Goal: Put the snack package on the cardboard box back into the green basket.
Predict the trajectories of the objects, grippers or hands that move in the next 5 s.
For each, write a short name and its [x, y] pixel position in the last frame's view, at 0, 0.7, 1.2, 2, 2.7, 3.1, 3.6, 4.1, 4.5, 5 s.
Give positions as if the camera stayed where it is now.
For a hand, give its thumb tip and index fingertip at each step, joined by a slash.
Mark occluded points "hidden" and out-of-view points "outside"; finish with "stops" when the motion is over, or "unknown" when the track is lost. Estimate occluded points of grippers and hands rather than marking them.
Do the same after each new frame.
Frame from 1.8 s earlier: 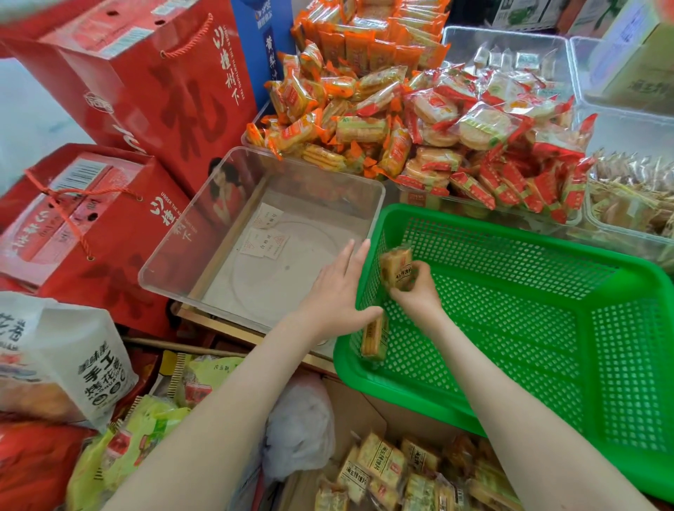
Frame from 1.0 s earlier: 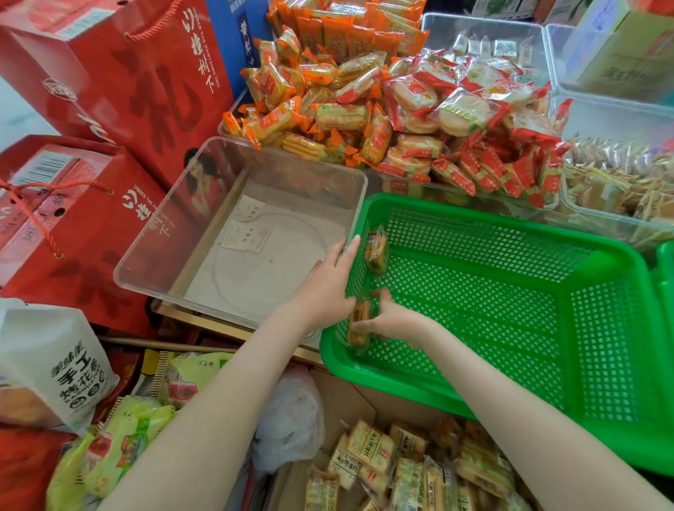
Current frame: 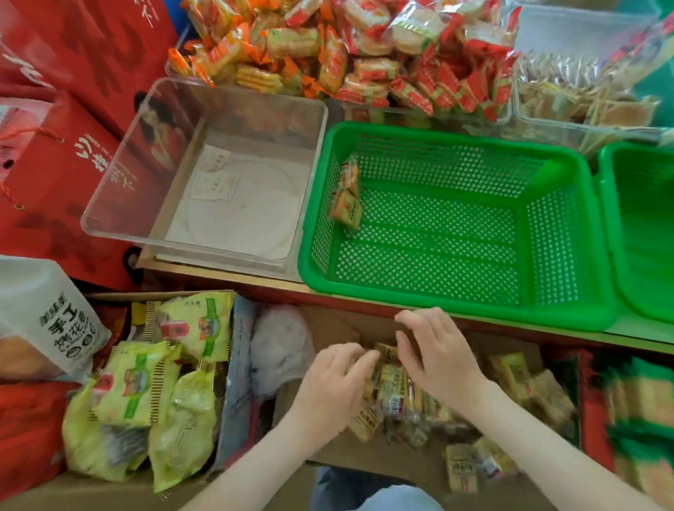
clear-wrapped biscuit pack: hidden hidden [399, 381] [343, 239] [329, 245] stops
clear-wrapped biscuit pack: hidden hidden [340, 379] [275, 243] [275, 220] [298, 215] [359, 233] [348, 246] stops
left hand: [358, 373]/[370, 347] [346, 383]/[381, 345] [322, 399]/[342, 346] [298, 270]/[272, 229] [295, 246]/[265, 204] [313, 240]/[295, 197] [332, 234]/[313, 192] [303, 239]/[292, 207] [336, 411]/[328, 374] [314, 414]/[314, 381]
right hand: [400, 330]/[397, 313] [401, 396]/[403, 357] [394, 402]/[409, 340] [354, 261]/[341, 218] [348, 252]/[353, 197] [346, 217]/[345, 160] [352, 263]/[354, 228] [348, 278]/[355, 221] [392, 356]/[386, 333] [365, 397]/[375, 361]

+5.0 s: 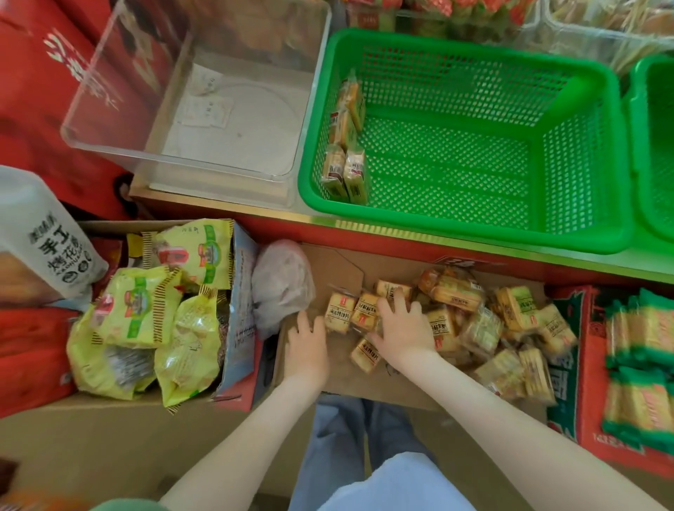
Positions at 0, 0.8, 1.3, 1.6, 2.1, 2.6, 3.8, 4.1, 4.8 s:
clear-wrapped biscuit pack: hidden [373, 269] [392, 115] [356, 128] [357, 132] stops
clear-wrapped biscuit pack: hidden [335, 279] [317, 104] [301, 98] [355, 88] [386, 96] [367, 101] stops
left hand: [318, 345]/[318, 315] [360, 305]/[341, 241] [335, 140]/[305, 52] [320, 121]/[278, 53] [366, 116]/[342, 45] [345, 140]/[332, 88] [374, 326]/[379, 297] [379, 332]/[398, 297] [375, 333]/[388, 285]
right hand: [369, 327]/[380, 295] [380, 273]/[381, 229] [392, 134]/[395, 95] [365, 153]/[362, 111] [358, 131]/[339, 76] [379, 126]/[391, 93] [409, 350]/[400, 306] [420, 314]/[418, 285] [428, 300]/[420, 251]

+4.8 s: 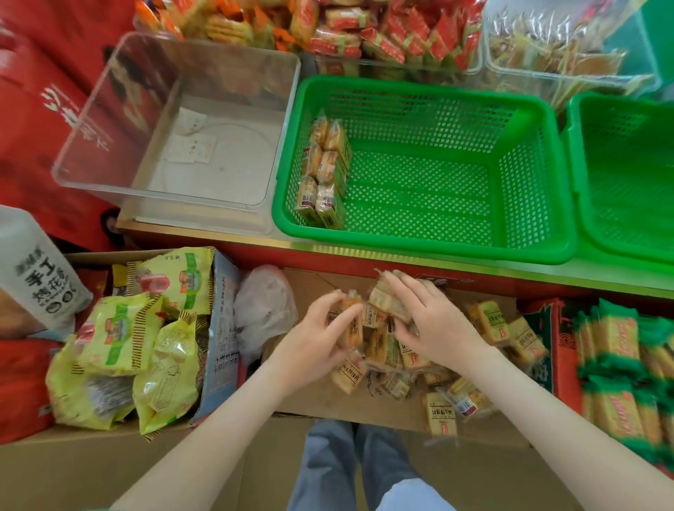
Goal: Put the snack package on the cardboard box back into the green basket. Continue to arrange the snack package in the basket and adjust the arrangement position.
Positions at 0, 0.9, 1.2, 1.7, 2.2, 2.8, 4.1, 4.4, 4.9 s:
clear-wrapped biscuit pack: [391, 298] [341, 207] stops
clear-wrapped biscuit pack: [350, 319] [285, 172] [320, 160] [364, 147] [348, 173] stops
clear-wrapped biscuit pack: [317, 326] [317, 326] [317, 326] [317, 326] [317, 326] [318, 319] [367, 281] [380, 234] [373, 143]
clear-wrapped biscuit pack: hidden hidden hidden hidden hidden hidden [398, 288] [409, 238] [397, 154]
left hand: [349, 351]/[358, 304] [299, 204]/[275, 144] [330, 192]/[307, 127] [330, 191]/[312, 144] [309, 189]/[307, 174] [320, 341]/[327, 305] [392, 310]/[353, 252] [397, 266]/[370, 208] [349, 188]/[334, 141]
right hand: [396, 317]/[385, 271] [352, 227]/[339, 196] [339, 182]/[339, 146] [356, 168]/[363, 141] [360, 240]/[361, 171] [388, 233]/[382, 208] [387, 326]/[403, 234] [386, 258]/[408, 182] [371, 172]/[394, 116]

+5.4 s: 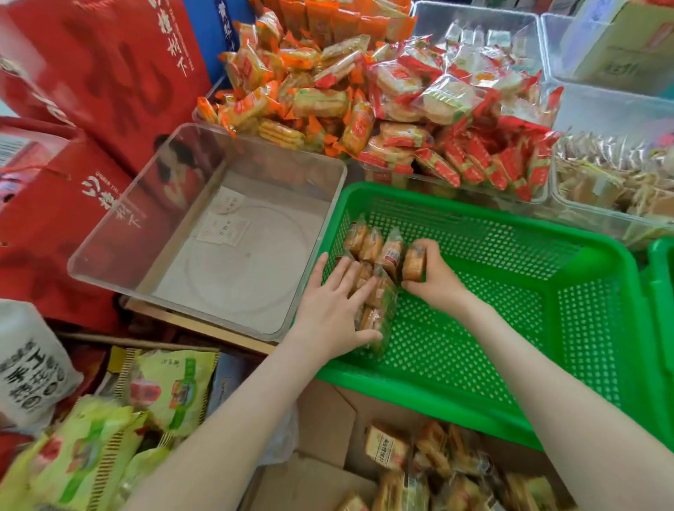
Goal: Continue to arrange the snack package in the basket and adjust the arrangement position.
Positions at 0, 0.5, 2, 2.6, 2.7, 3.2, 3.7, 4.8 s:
clear-wrapped biscuit pack: [414, 262] [393, 334] stops
clear-wrapped biscuit pack: hidden hidden [459, 509] [409, 338] [408, 337] [394, 292] hidden [398, 300]
clear-wrapped biscuit pack: outside outside [350, 494] [323, 316] [333, 315] [338, 303] [424, 271] [407, 264]
left hand: [387, 328]/[376, 268] [368, 343]/[368, 308] outside/[354, 468] [342, 352]/[306, 295] [348, 353]/[315, 294] [351, 340]/[327, 284] [394, 315]/[385, 261] [411, 497]/[438, 474]
right hand: [401, 283]/[409, 247] [385, 376]/[389, 308] outside/[463, 482] [413, 363]/[411, 323] [409, 360]/[407, 318] [412, 313]/[401, 267] [407, 300]/[412, 258] outside/[463, 459]

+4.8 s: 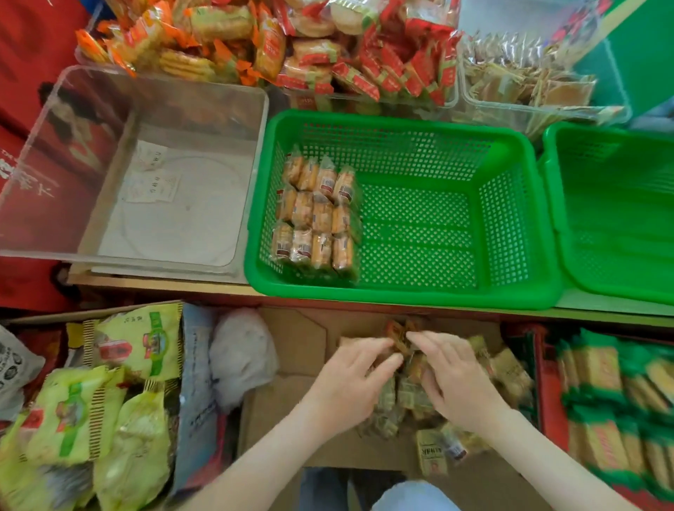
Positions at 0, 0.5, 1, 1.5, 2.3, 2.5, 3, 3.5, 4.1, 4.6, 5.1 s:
clear-wrapped biscuit pack: hidden hidden [402, 360] [377, 235] [367, 255] [365, 260] stops
clear-wrapped biscuit pack: hidden hidden [369, 398] [318, 264] [374, 232] [387, 210] [362, 221] stops
clear-wrapped biscuit pack: hidden hidden hidden hidden hidden hidden hidden hidden hidden [471, 366] [457, 365]
left hand: [376, 370]/[394, 347] [377, 412]/[404, 374] [372, 420]/[367, 369] [334, 289]/[301, 242] [376, 262]/[362, 197] [310, 240]/[295, 199] [298, 233]/[283, 212] [295, 234]/[285, 219] [308, 254]/[313, 236] [416, 373]/[433, 341] [406, 368]/[427, 339]
right hand: [424, 366]/[412, 330] [441, 389]/[406, 350] [413, 383]/[400, 345] [375, 262]/[372, 220] [366, 233]/[351, 213] [383, 235]/[379, 197] [371, 237]/[369, 206] [387, 289]/[383, 217] [367, 277]/[375, 208] [469, 376]/[472, 336] [455, 369]/[453, 337]

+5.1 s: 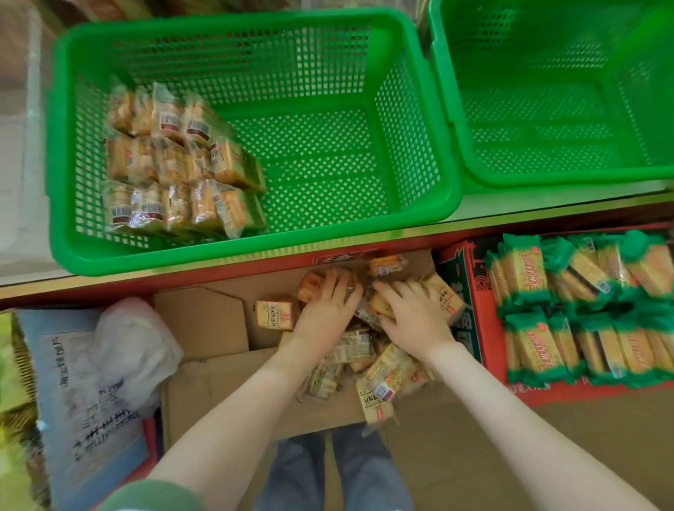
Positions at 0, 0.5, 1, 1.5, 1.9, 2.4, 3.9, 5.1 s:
clear-wrapped biscuit pack: [383, 303] [349, 303] [212, 168] [228, 108] [236, 121] stops
clear-wrapped biscuit pack: hidden [305, 304] [179, 171] [142, 165] [197, 137] [294, 195] [269, 193] hidden
clear-wrapped biscuit pack: [289, 353] [289, 353] [289, 353] [289, 353] [289, 353] [289, 353] [289, 353] [154, 247]
left hand: [333, 320]/[351, 284] [289, 344]/[291, 305] [138, 163]/[117, 160] [113, 154]/[114, 142] [191, 136]/[149, 95] [244, 213]/[219, 123] [295, 387]/[316, 340] [175, 313]/[142, 212]
right hand: [381, 309]/[375, 275] [340, 325]/[349, 257] [193, 190]/[172, 99] [228, 135]/[213, 88] [186, 102]/[184, 59] [282, 210]/[267, 160] [408, 426]/[371, 368] [262, 260]/[244, 183]

